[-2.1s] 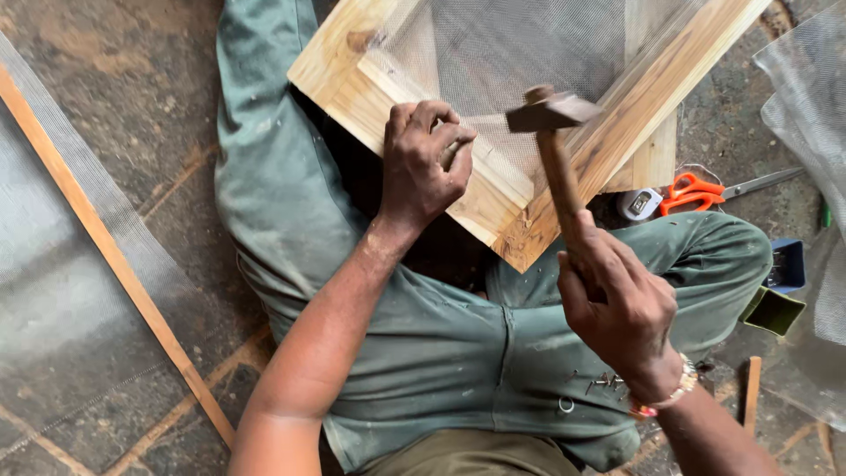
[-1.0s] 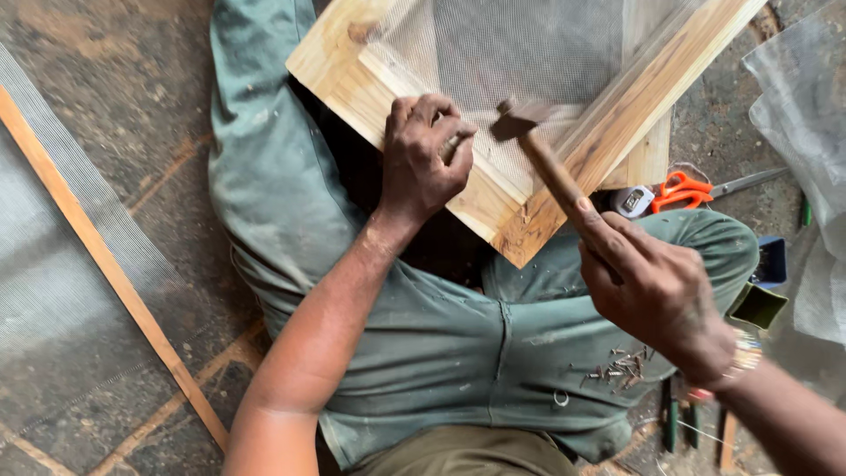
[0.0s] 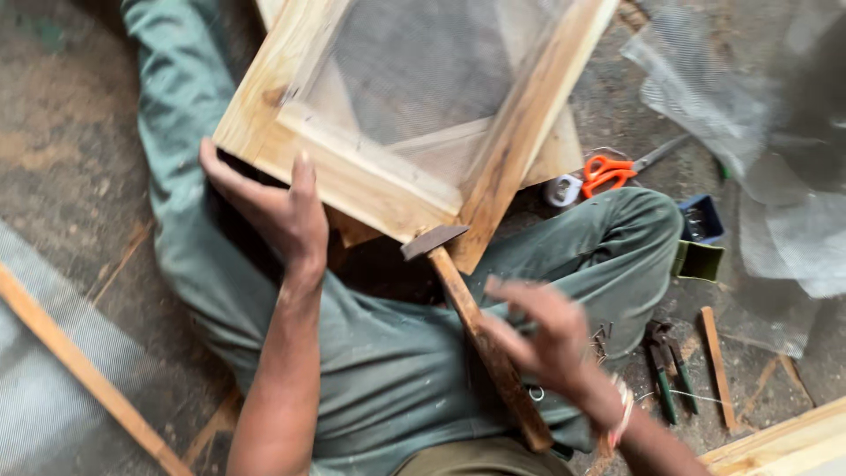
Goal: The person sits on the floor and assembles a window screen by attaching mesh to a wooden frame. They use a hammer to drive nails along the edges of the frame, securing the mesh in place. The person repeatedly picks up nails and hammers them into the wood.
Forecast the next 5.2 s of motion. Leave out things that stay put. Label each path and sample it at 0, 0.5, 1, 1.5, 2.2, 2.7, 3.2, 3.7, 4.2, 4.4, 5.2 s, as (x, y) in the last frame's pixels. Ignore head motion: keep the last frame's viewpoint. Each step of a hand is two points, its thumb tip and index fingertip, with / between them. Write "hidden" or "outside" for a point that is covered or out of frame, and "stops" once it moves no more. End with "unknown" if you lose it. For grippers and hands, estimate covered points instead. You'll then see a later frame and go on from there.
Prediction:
wooden frame with wire mesh: (423, 79) (438, 80) (395, 69) (401, 82) (387, 97) (385, 107) (385, 110) (383, 115) (371, 111) (361, 112) (388, 127)
small metal nail: hidden hidden hidden hidden hidden hidden hidden hidden (581, 369) (580, 380) (418, 302)
left hand: (300, 159)/(207, 137) (310, 183)/(238, 142) (349, 131)/(297, 81) (349, 115)/(314, 74) (269, 136)/(250, 120) (268, 140)/(264, 128) (274, 142)/(257, 125) (273, 143)/(256, 129) (258, 147)/(240, 129) (254, 152)/(217, 115) (410, 307)/(411, 296)
right hand: (485, 322)/(493, 287) (610, 26)/outside (553, 139)/(597, 114) (603, 273)/(636, 250) (610, 361)/(614, 350) (595, 367)/(604, 357) (590, 367)/(599, 355) (584, 378)/(591, 361) (578, 379)/(588, 367) (585, 383)/(589, 373) (418, 305)/(432, 286)

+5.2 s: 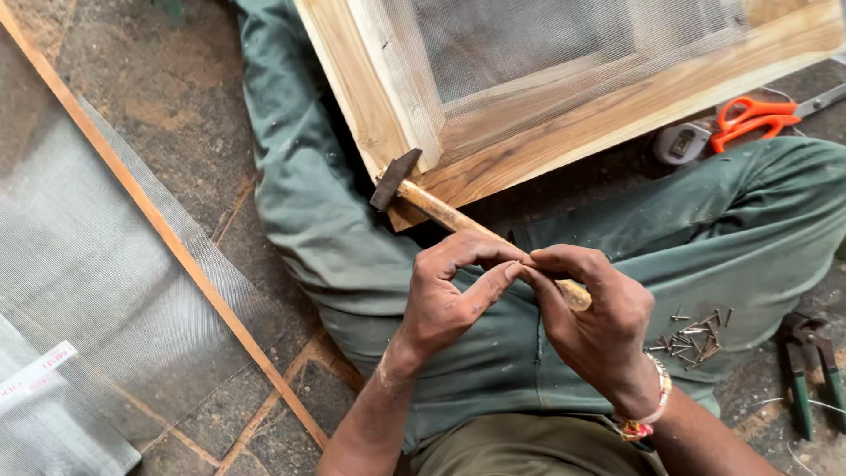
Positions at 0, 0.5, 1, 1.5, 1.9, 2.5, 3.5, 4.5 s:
hammer with wooden handle: (473, 233) (480, 238) (564, 245) (559, 247) (561, 247) (563, 244) (524, 203) (509, 189)
small metal nail: (526, 262) (474, 187) (435, 133) (438, 135) (438, 137) (434, 140) (430, 143) (425, 141)
left hand: (517, 265)/(520, 254) (388, 151)/(387, 147) (431, 138)/(428, 130) (436, 137)/(430, 131) (434, 140)/(428, 136) (431, 143)/(424, 137) (429, 144)/(417, 141) (424, 144)/(418, 137)
right hand: (527, 264)/(544, 247) (482, 263)/(486, 230) (571, 281)/(589, 251) (566, 281)/(583, 252) (565, 282)/(582, 250) (567, 278)/(587, 249) (515, 239)/(526, 185) (518, 228)/(509, 191)

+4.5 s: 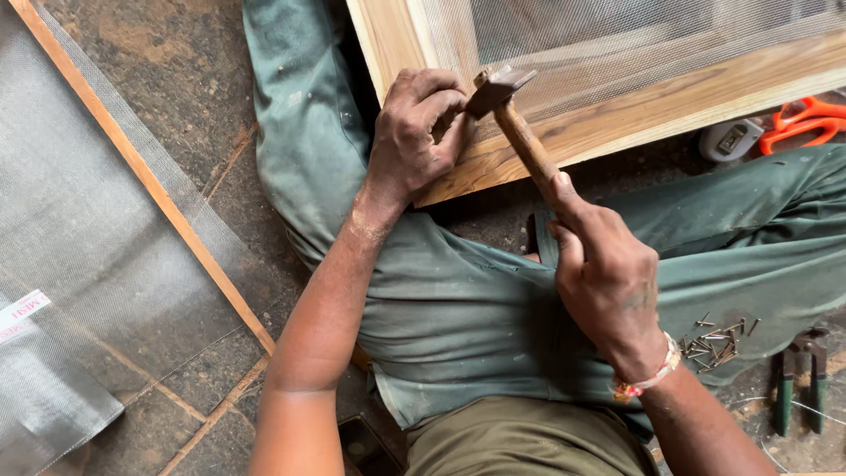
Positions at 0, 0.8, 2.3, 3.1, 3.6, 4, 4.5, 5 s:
hammer with wooden handle: (545, 172) (550, 169) (558, 170) (556, 175) (566, 174) (531, 261) (526, 279) (526, 279)
wooden frame with wire mesh: (592, 32) (593, 22) (594, 11) (599, 7) outside (590, 30) outside (549, 2)
left hand: (466, 114)/(461, 104) (412, 54)/(366, 12) (415, 52)/(361, 11) (410, 49)/(359, 9) (405, 52)/(357, 13) (415, 75)/(361, 24) (405, 39)/(362, 31) (420, 41)/(369, 7)
right hand: (563, 224)/(566, 184) (569, 218)/(566, 172) (578, 208)/(579, 157) (586, 192)/(561, 162) (597, 197)/(559, 167) (525, 311)/(540, 252) (787, 365)/(804, 350) (744, 348)/(761, 329)

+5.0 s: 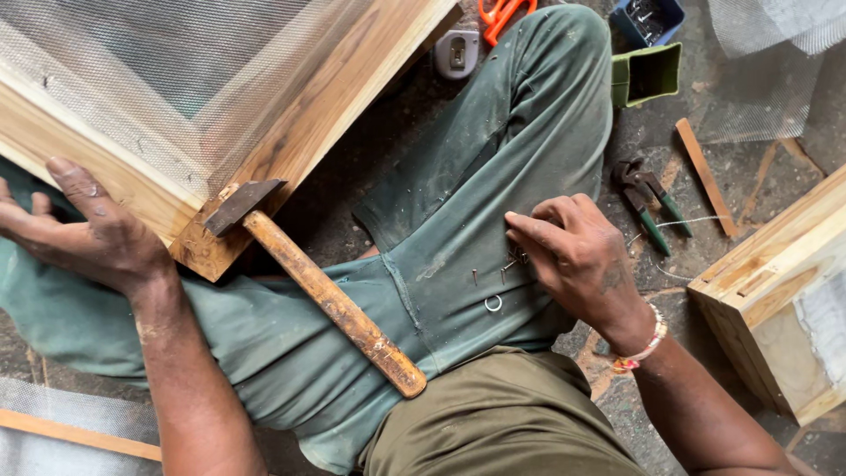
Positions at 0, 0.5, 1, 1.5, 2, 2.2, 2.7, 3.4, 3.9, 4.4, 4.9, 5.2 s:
hammer with wooden handle: (324, 294) (324, 294) (324, 294) (370, 248) (365, 238) stops
small metal nail: (509, 222) (456, 234) (259, 284) (125, 187) (160, 169) (161, 165) (152, 166) (156, 164) (159, 165) (167, 161) (155, 159) (151, 160)
left hand: (66, 175)/outside (389, 256)/(377, 225) (277, 286)/(265, 260) (152, 178)/(155, 169) (181, 170)/(185, 167) (184, 167)/(187, 166) (178, 169)/(175, 159) (188, 172)/(178, 158) (188, 170)/(181, 162) (191, 164)/(192, 170) (193, 168)/(180, 161) (194, 174)/(183, 166)
right hand: (514, 237)/(511, 216) (485, 235)/(473, 220) (331, 300)/(311, 256) (349, 264)/(343, 217) (348, 257)/(342, 208) (347, 258)/(341, 208) (349, 255)/(345, 206) stops

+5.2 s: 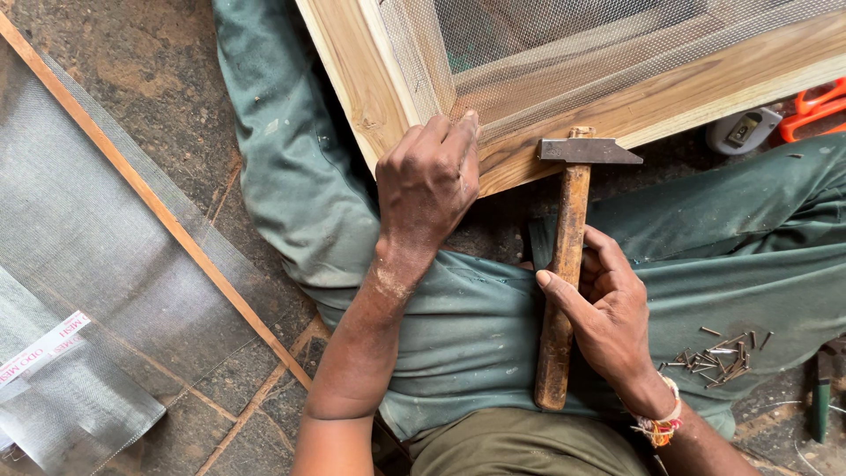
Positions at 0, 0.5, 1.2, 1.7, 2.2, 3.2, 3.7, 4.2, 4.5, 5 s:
hammer with wooden handle: (566, 267) (566, 262) (567, 242) (550, 233) (551, 220) (574, 199) (576, 211) (584, 193) (618, 184) (612, 147)
wooden frame with wire mesh: (563, 32) (563, 32) outside outside outside outside outside outside stops
small metal nail: (475, 116) (478, 123) (463, 134) (455, 132) (455, 130) (447, 129) hidden hidden hidden hidden
left hand: (473, 133)/(472, 122) (475, 129)/(472, 123) (474, 133)/(466, 128) (473, 125)/(466, 123) (472, 123)/(464, 122) (385, 99)/(337, 77) (384, 85)/(317, 67) stops
right hand: (544, 277)/(565, 229) (545, 274)/(566, 223) (548, 251)/(566, 180) (535, 245)/(536, 177) (534, 237)/(534, 166) (551, 220)/(560, 147) (560, 235)/(542, 162) (567, 215)/(561, 134) (586, 191)/(584, 116) (567, 170)/(553, 91)

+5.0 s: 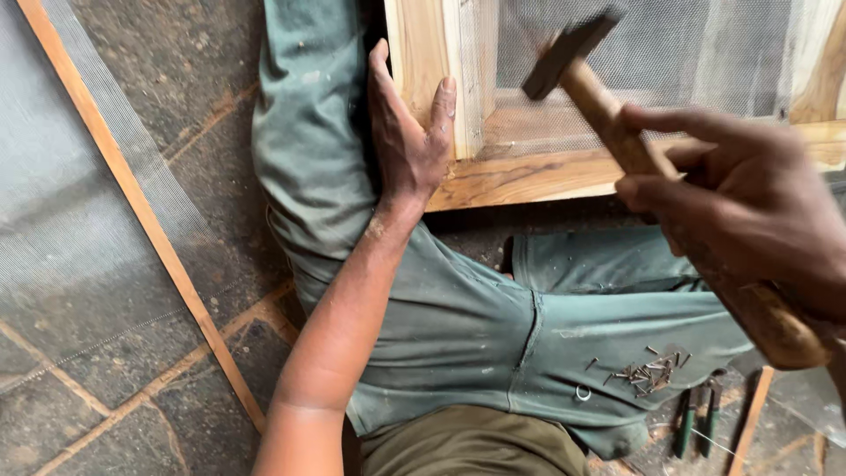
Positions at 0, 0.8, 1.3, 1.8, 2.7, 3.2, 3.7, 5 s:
hammer with wooden handle: (658, 185) (650, 216) (647, 221) (599, 241) (586, 257) (513, 441) (524, 430) (522, 428)
wooden frame with wire mesh: (624, 53) (621, 51) (625, 54) (628, 55) (630, 41) (633, 81) (555, 87) (565, 93)
left hand: (448, 91)/(379, 50) (449, 87)/(380, 47) (452, 88)/(382, 46) (454, 88)/(386, 46) (443, 82)/(392, 45) (432, 84)/(392, 28) (412, 23)/outside (389, 99)/(398, 114)
right hand: (624, 195)/(610, 136) (613, 215)/(593, 171) (617, 229)/(609, 178) (588, 256)/(586, 205) (572, 275)/(578, 227) (512, 468)/(484, 410) (617, 450)/(623, 431) (677, 442)/(689, 432)

